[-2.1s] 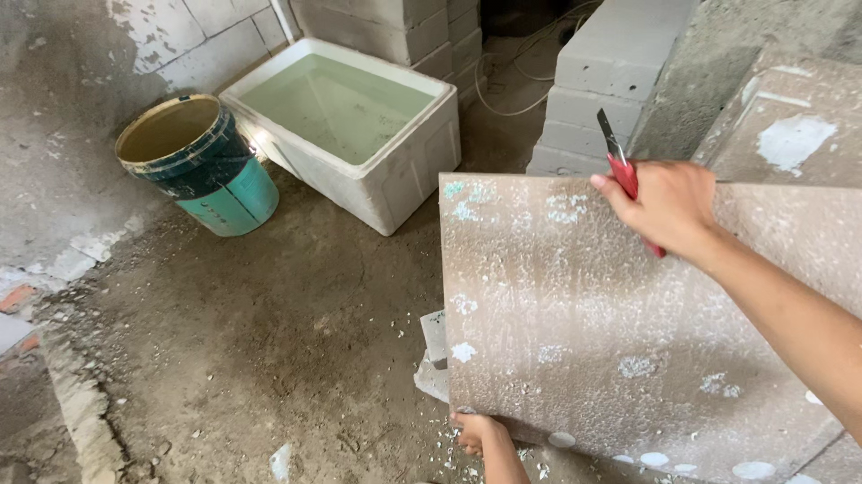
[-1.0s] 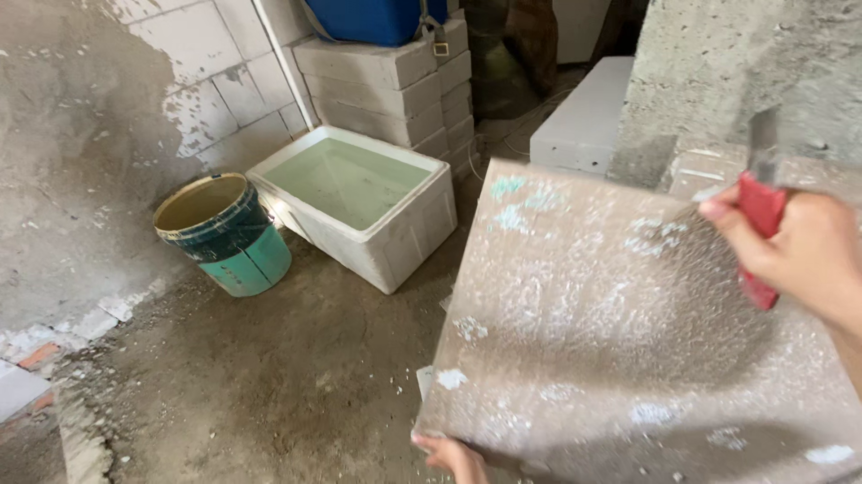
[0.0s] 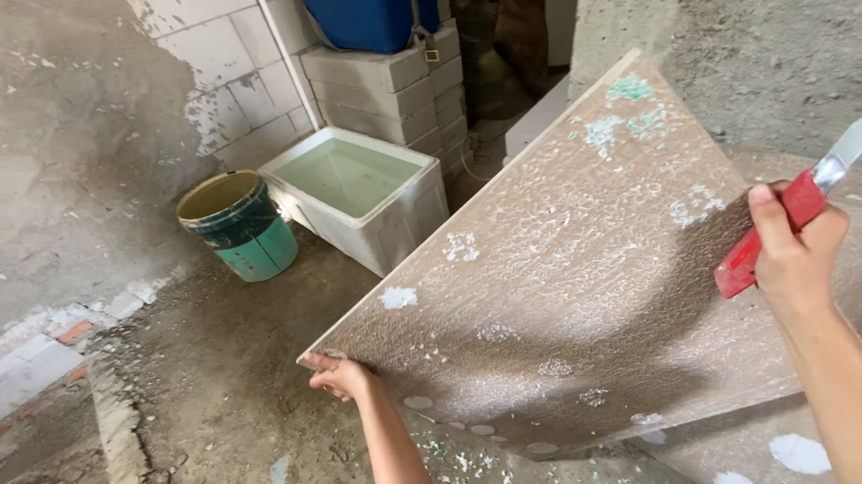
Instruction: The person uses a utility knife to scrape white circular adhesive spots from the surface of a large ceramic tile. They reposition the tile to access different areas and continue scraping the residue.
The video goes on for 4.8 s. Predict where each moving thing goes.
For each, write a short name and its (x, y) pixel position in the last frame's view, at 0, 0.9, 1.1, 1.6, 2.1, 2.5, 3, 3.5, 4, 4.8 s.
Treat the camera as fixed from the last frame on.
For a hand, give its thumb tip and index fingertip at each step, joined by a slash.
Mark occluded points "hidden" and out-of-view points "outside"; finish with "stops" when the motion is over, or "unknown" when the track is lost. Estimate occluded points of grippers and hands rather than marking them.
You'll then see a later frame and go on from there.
large beige ceramic tile with white spots: (579, 316) (599, 296) (589, 294) (546, 301) (523, 318) (517, 342) (518, 336) (519, 331) (522, 331) (540, 332)
red utility knife: (795, 208) (827, 202) (827, 208) (785, 253) (737, 292) (713, 327) (754, 277) (426, 204) (439, 212) (470, 195)
left hand: (308, 357)/(328, 371) (371, 321)/(406, 333) (363, 315)/(397, 330) (313, 297)/(346, 313) (300, 295)/(332, 309) (322, 293)/(348, 312) (328, 286)/(351, 308) (347, 279)/(363, 296) (348, 282)/(373, 296) (377, 445)/(409, 448)
right hand: (758, 195)/(755, 222) (797, 191)/(798, 225) (804, 191)/(805, 230) (778, 227)/(769, 245) (738, 272)/(726, 280) (713, 305)/(701, 312) (732, 256)/(724, 256) (420, 234)/(439, 209) (416, 235)/(451, 220) (441, 215)/(484, 207)

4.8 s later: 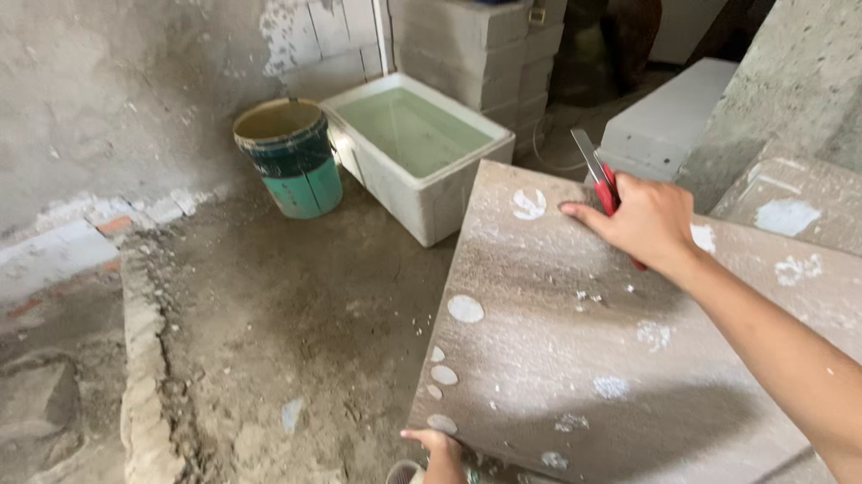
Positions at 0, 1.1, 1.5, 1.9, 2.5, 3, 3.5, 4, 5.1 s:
large beige ceramic tile with white spots: (626, 363) (721, 393) (737, 378) (726, 376) (694, 389) (684, 376) (661, 383) (660, 385) (685, 379)
red utility knife: (609, 196) outside outside outside outside outside outside outside outside
left hand: (402, 428)/(430, 437) (367, 339)/(393, 343) (376, 277)/(395, 282) (404, 225)/(419, 253) (474, 211)/(473, 235) (487, 200)/(480, 218) (490, 197)/(499, 217) (525, 222)/(499, 218) (752, 360)/(707, 296)
right hand: (567, 211)/(618, 214) outside outside outside outside outside outside (836, 374)/outside (860, 300)/outside

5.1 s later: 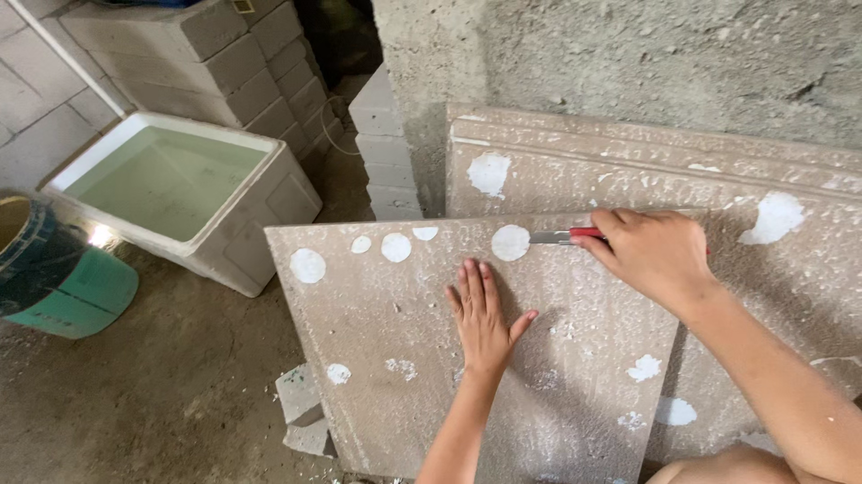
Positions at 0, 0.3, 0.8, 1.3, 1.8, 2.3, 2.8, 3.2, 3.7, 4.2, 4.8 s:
red utility knife: (593, 237) (594, 229) (596, 232) (591, 225) (596, 228) (592, 231) (579, 233) (581, 227) (575, 232) (582, 228) (578, 225)
left hand: (537, 312)/(480, 267) (529, 306)/(477, 271) (499, 264)/(490, 283) (545, 254)/(499, 245) (522, 260)/(497, 271) (512, 258)/(484, 268) (511, 250)/(459, 232) (512, 252)/(477, 235) (515, 243)/(511, 249) (505, 266)/(506, 256) (503, 263)/(510, 248)

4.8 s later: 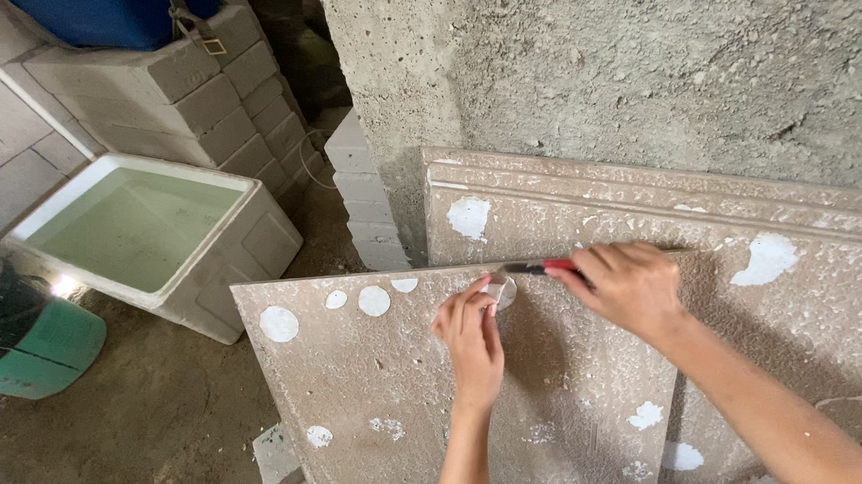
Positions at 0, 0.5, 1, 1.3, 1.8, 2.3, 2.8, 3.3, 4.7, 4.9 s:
red utility knife: (564, 268) (563, 272) (570, 276) (571, 268) (566, 274) (568, 275) (571, 276) (581, 277) stops
left hand: (489, 307)/(496, 292) (484, 302)/(490, 294) (478, 309)/(479, 302) (479, 299)/(480, 297) (477, 299)/(480, 294) (498, 296)/(494, 290) (494, 303)/(495, 294) (494, 299)/(496, 295) (498, 314)/(499, 305) (458, 318)/(459, 310)
right hand: (551, 269)/(583, 268) (553, 276)/(589, 273) (557, 279)/(585, 278) (563, 270)/(593, 271) (555, 277)/(585, 276) (557, 278)/(588, 276) (561, 279)/(592, 278) (569, 279)/(601, 277) stops

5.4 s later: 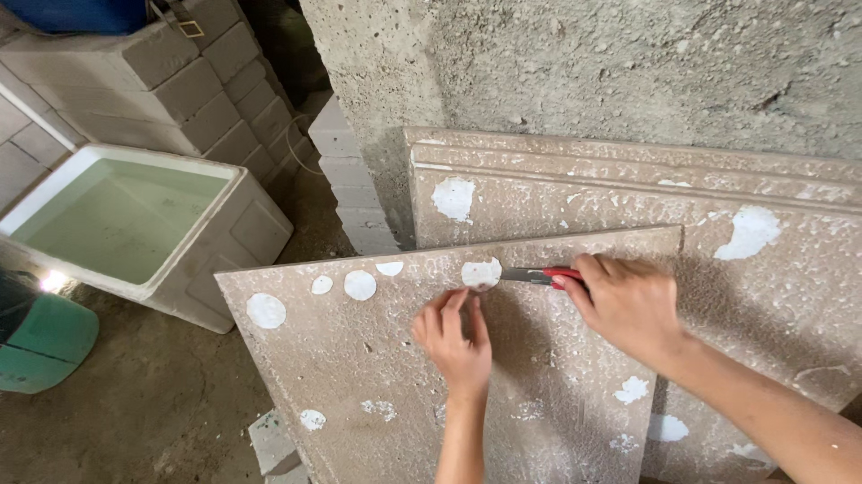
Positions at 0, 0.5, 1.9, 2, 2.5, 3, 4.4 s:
red utility knife: (563, 277) (559, 281) (547, 270) (546, 272) (539, 270) (533, 274) (550, 270)
left hand: (474, 296)/(464, 290) (479, 289)/(469, 277) (462, 286)/(432, 268) (449, 295)/(424, 276) (415, 307)/(388, 293) (462, 285)/(458, 269) (468, 288)/(466, 269)
right hand: (560, 278)/(584, 274) (553, 286)/(577, 286) (550, 275)/(569, 275) (547, 274)/(569, 272) (540, 276)/(562, 277) (531, 278)/(552, 278) (552, 275)/(571, 268)

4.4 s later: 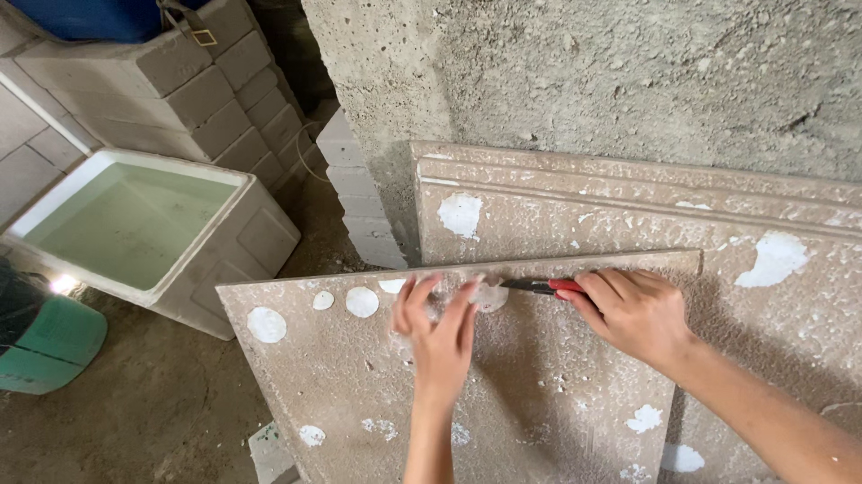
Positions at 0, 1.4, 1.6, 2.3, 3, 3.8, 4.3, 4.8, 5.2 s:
red utility knife: (563, 288) (558, 284) (546, 286) (534, 278) (529, 274) (529, 274) (528, 278) (535, 283) (564, 285)
left hand: (476, 305)/(474, 285) (474, 305)/(473, 300) (474, 304)/(474, 297) (474, 307)/(472, 299) (470, 310)/(471, 306) (465, 313)/(468, 310) (458, 300)/(454, 287) (466, 299)/(461, 290) (478, 301)/(478, 298)
right hand: (565, 293)/(585, 287) (554, 289)/(574, 285) (544, 290)/(565, 289) (531, 286)/(549, 281) (528, 280)/(551, 276) (534, 276)/(549, 271) (534, 281)/(550, 274) (539, 286)/(555, 281) (568, 286)/(580, 278)

